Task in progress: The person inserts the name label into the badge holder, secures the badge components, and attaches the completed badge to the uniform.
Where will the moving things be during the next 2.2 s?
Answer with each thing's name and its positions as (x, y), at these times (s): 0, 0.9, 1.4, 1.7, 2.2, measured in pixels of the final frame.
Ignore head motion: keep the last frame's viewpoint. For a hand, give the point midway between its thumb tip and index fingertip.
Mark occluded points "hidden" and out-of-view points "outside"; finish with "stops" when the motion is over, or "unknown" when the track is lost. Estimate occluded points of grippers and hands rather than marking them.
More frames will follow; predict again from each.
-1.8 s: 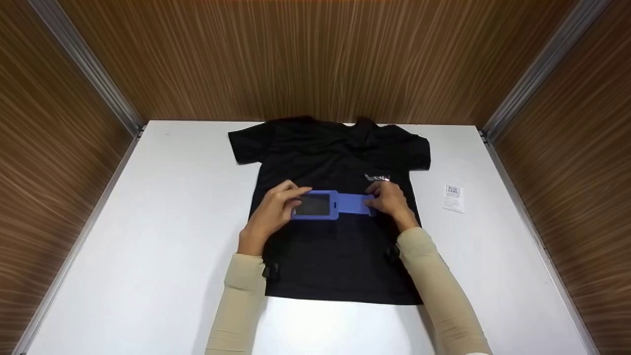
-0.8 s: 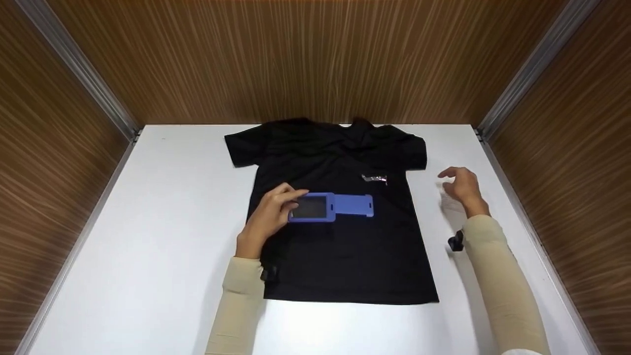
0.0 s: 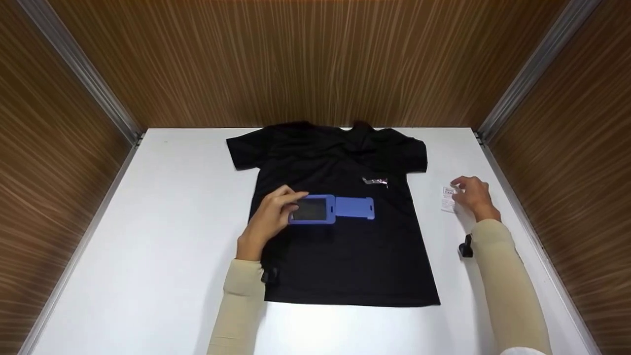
white printed name label: (450, 198) (447, 200) (445, 197) (440, 191) (422, 188)
right hand: (458, 187) (462, 190) (457, 182) (453, 177) (438, 176)

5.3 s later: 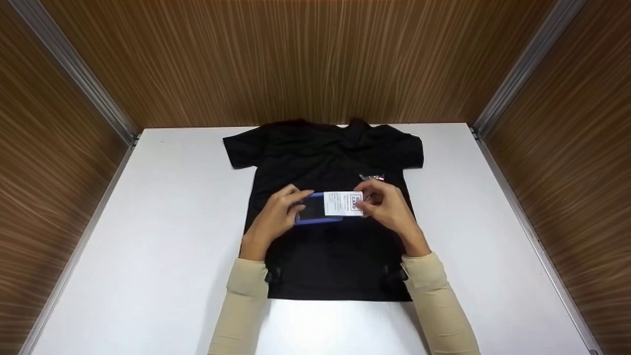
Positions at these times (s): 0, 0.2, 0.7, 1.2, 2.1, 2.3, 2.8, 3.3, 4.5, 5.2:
white printed name label: (343, 203) (342, 204) (337, 206) (332, 209) (324, 210) (323, 210) (323, 211) (323, 211) (320, 210) (316, 208)
right hand: (362, 197) (360, 198) (356, 199) (351, 202) (345, 201) (344, 199) (344, 199) (345, 200) (344, 202) (351, 196)

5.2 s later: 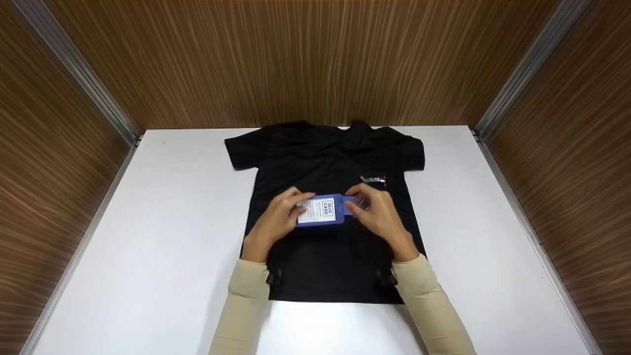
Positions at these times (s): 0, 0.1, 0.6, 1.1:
right hand: (352, 198) (356, 196) (369, 194) (371, 195)

